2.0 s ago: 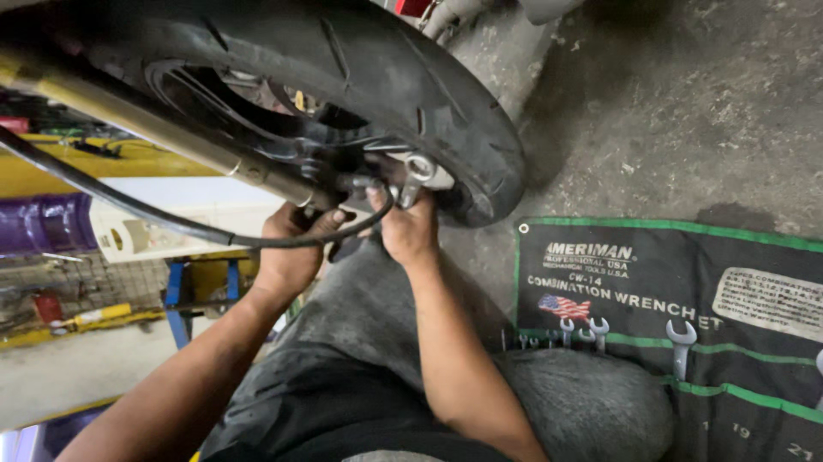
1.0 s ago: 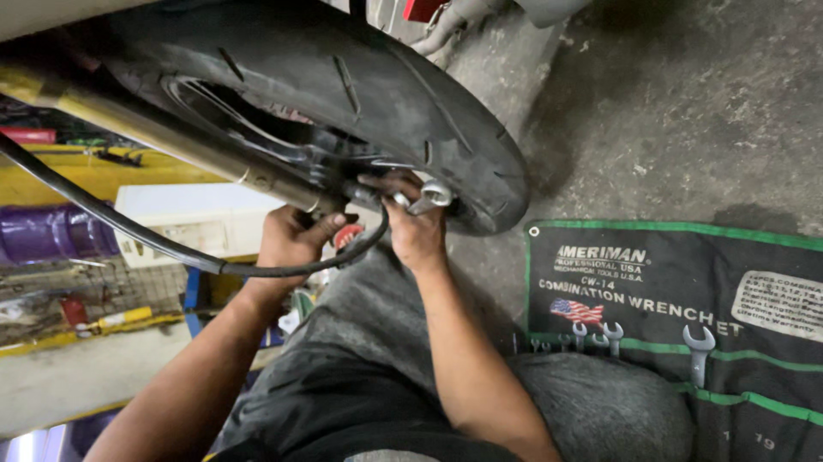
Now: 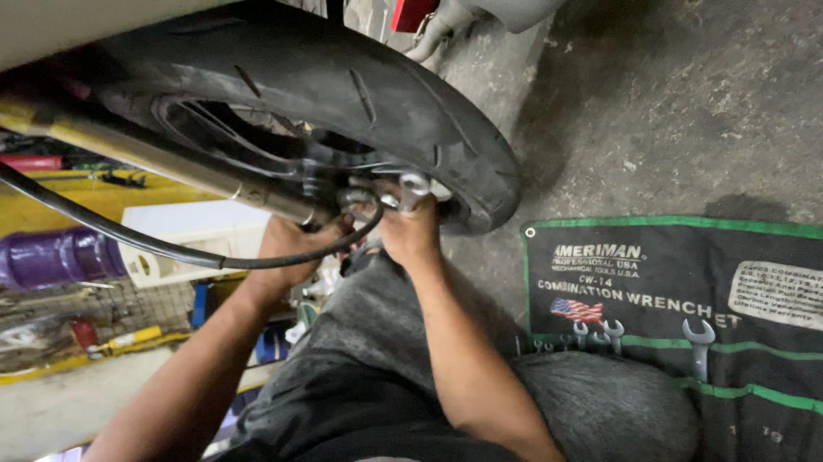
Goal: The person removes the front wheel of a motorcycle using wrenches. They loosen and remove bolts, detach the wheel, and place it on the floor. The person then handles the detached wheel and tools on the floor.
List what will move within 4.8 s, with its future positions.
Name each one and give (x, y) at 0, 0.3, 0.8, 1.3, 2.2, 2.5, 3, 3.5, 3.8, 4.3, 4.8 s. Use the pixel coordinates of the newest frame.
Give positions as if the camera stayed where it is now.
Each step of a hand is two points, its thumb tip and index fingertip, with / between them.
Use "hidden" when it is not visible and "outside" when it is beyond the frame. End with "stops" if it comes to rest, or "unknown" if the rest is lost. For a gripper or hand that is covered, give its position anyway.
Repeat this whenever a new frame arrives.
black motorcycle front wheel: (315, 139) (316, 134) (314, 134) (337, 137) (374, 112) (367, 113) (368, 205) (312, 270) (297, 298) (332, 285) (332, 285)
pink and black scooter: (84, 83) (84, 83) (84, 83) (84, 83) outside (176, 49) (174, 106) (68, 167) (21, 222) outside outside
large silver combination wrench: (410, 193) (397, 181) (410, 183) (423, 179) (648, 325) (567, 433) (543, 381) (502, 340) (438, 405) (329, 366) outside
small silver combination wrench: hidden hidden hidden hidden (533, 373) (471, 394) (468, 384) (477, 362) (406, 378) (353, 337) (348, 179)
long offset ring wrench: hidden hidden hidden hidden hidden hidden hidden hidden (400, 374) (343, 389) (524, 239)
left hand: (347, 220)/(345, 221) (348, 226)/(348, 230) (351, 216)/(351, 210) (356, 223)/(355, 221) (302, 172)/(300, 120) (359, 213)/(359, 171) (367, 276)/(378, 204) (317, 313)/(299, 219) (314, 365)/(317, 337) (340, 345)/(363, 329) (349, 200)/(356, 182)
right hand: (355, 205)/(357, 185) (354, 192)/(369, 178) (348, 199)/(360, 185) (384, 198)/(384, 183) (563, 286)/(559, 302) (490, 346)/(490, 334) (492, 337)/(484, 337) (490, 317)/(478, 306) (410, 396)/(412, 366) (319, 358)/(345, 327) (504, 260)/(545, 242)

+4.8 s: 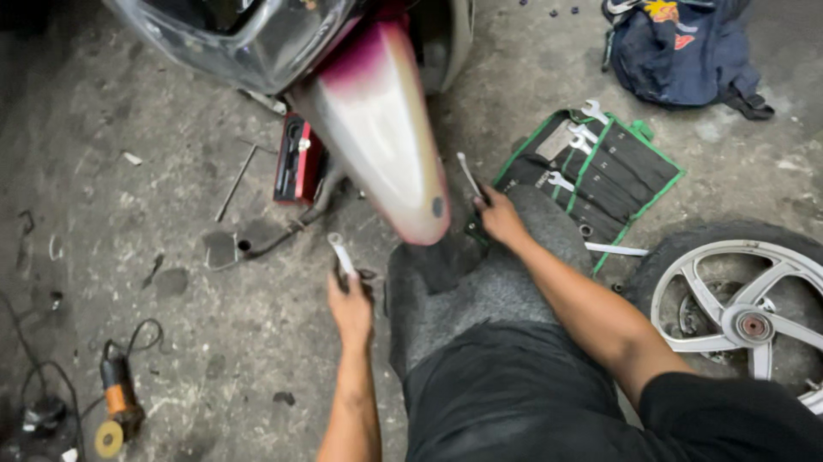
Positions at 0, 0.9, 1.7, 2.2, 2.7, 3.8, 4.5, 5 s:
small silver combination wrench: (343, 259) (387, 205) (360, 198) (362, 191) (366, 210) hidden hidden hidden
long offset ring wrench: (472, 180) (480, 195) (482, 185) (474, 185) (474, 187) (459, 229) (450, 235) (452, 238)
left hand: (354, 272)/(348, 262) (391, 210)/(377, 207) (367, 191)/(366, 195) (370, 203)/(363, 182) (369, 183)/(378, 176) (348, 149)/(358, 147) (381, 166)/(391, 167) (382, 181)/(391, 182)
right hand: (474, 195)/(478, 176) (451, 187)/(450, 161) (455, 184)/(454, 176) (451, 180)/(448, 165) (447, 178)/(445, 166) (457, 212)/(442, 242) (432, 248)/(449, 269) (435, 249)/(454, 269)

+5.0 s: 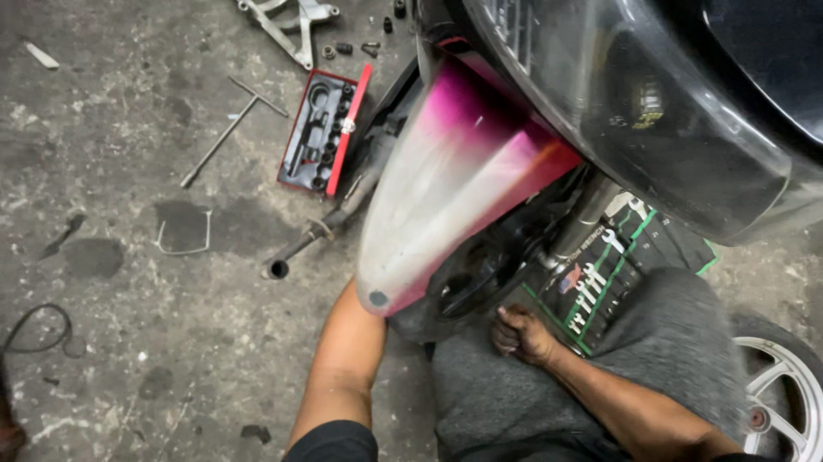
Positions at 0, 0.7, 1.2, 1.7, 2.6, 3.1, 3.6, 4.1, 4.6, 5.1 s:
black motorcycle front wheel: (482, 280) (482, 280) (482, 280) (482, 280) (482, 280) (482, 280) (482, 280) (559, 279) (558, 283) (542, 321)
pink and black scooter: (604, 109) (604, 109) (604, 109) (604, 109) (604, 109) (604, 109) (604, 109) (591, 114) (539, 59) (484, 2)
small silver combination wrench: hidden hidden hidden hidden hidden hidden (469, 262) (523, 310) (586, 353) (503, 340)
long offset ring wrench: (521, 295) (535, 308) (530, 309) (539, 303) (579, 327) (583, 304) (571, 262) (648, 182) hidden hidden
left hand: (425, 194)/(433, 197) (421, 197)/(430, 199) (419, 195)/(429, 198) (404, 183)/(415, 185) (405, 207)/(414, 207) (408, 208)/(415, 206) (422, 210)/(407, 218) (489, 247)/(469, 240) (557, 279)/(541, 272) (483, 303)/(482, 299)
right hand: (499, 303)/(515, 329) (492, 310)/(508, 333) (487, 314)/(506, 336) (512, 304)/(523, 337) (579, 346)/(578, 377) (596, 338)/(589, 362) (618, 335)/(579, 317) (622, 297)/(619, 262) (621, 199)/(590, 175) (561, 273)/(566, 267)

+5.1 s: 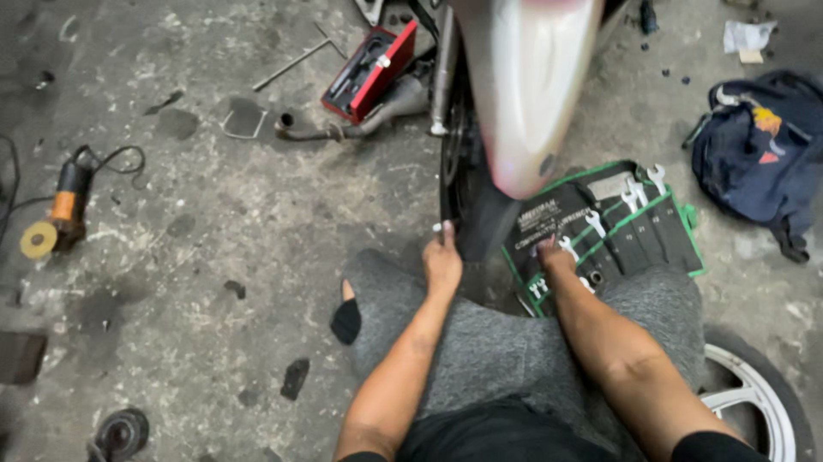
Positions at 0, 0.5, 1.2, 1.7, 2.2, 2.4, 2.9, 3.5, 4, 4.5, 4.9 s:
pink and black scooter: (527, 58) (527, 58) (527, 58) (527, 58) (527, 58) outside outside outside outside outside outside
small silver combination wrench: (438, 231) (434, 254) (471, 331) stops
left hand: (443, 222)/(449, 231) (439, 242)/(440, 246) (427, 168)/(422, 163) outside outside outside outside outside outside outside outside
right hand: (526, 225)/(535, 227) (559, 165)/(531, 145) (541, 74)/(516, 65) (515, 271)/(506, 274) unknown

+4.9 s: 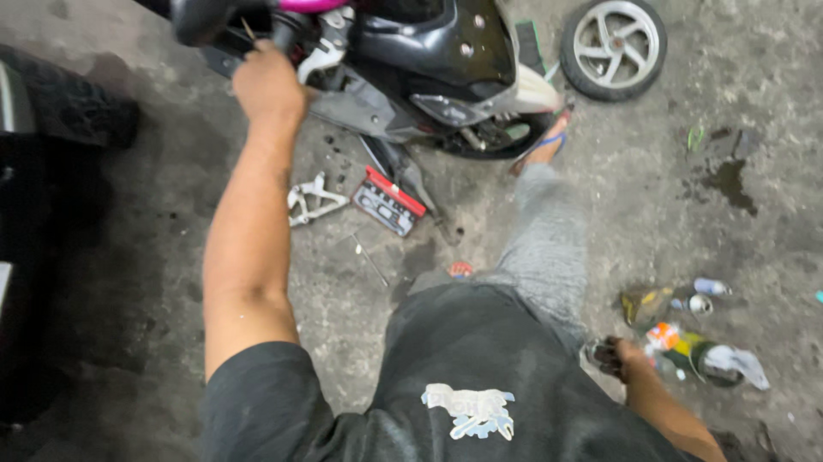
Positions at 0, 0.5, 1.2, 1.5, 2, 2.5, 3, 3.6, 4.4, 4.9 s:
pink and black scooter: (405, 58) (394, 39) (381, 69) (389, 59) (387, 46) stops
small dark metal axle part: hidden hidden hidden hidden hidden hidden hidden (588, 254) (675, 90) (688, 105)
left hand: (316, 90)/(271, 53) (339, 71)/(282, 27) (309, 91)/(245, 48) (331, 89)/(247, 36) (317, 79)/(242, 37) (335, 97)/(285, 74) (458, 291)/(446, 285) (600, 256)/(581, 243) (697, 86)/(674, 91) (701, 89)/(685, 102)
right hand: (604, 330)/(595, 336) (602, 370)/(593, 375) (619, 393)/(609, 384) (572, 388)/(560, 384) (629, 318)/(620, 317) (614, 383)/(603, 378) (652, 363)/(642, 359) (747, 325)/(732, 323) outside outside

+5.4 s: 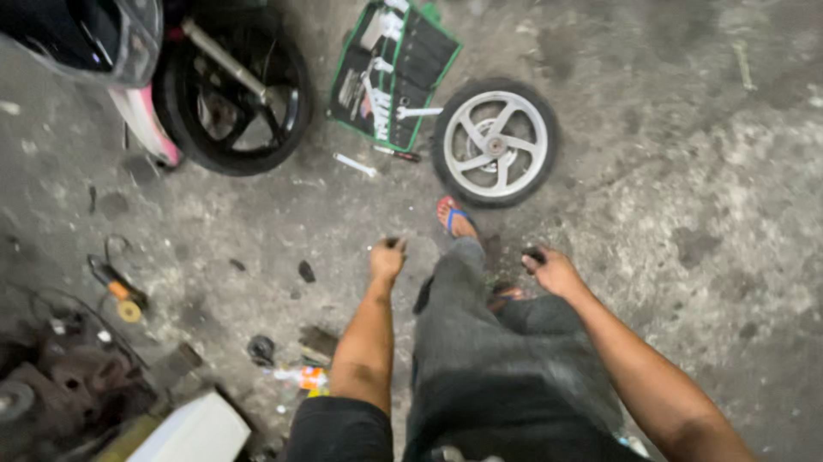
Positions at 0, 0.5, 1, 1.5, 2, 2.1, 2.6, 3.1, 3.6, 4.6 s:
silver five-spoke wheel with tire: (495, 144) (495, 144) (497, 161) (587, 86) (573, 89) (572, 89) (550, 92) (522, 86) (528, 107) outside
small dark metal axle part: (392, 243) (411, 163) (415, 150) (508, 117) (538, 94) (540, 94) (533, 94) (519, 104) (596, 39) outside
left hand: (407, 232)/(402, 234) (420, 162)/(413, 153) (420, 147)/(414, 143) (519, 110)/(511, 106) (552, 87)/(545, 77) (553, 86)/(545, 77) (547, 86)/(543, 82) (530, 94)/(525, 91) (545, 86)/(541, 88) outside
right hand: (521, 257)/(524, 252) (456, 185)/(463, 173) (450, 200)/(469, 182) (606, 82)/(627, 73) (602, 66)/(618, 65) (603, 65)/(618, 65) (589, 81)/(605, 78) (560, 88)/(582, 83) (553, 114)/(576, 99) outside

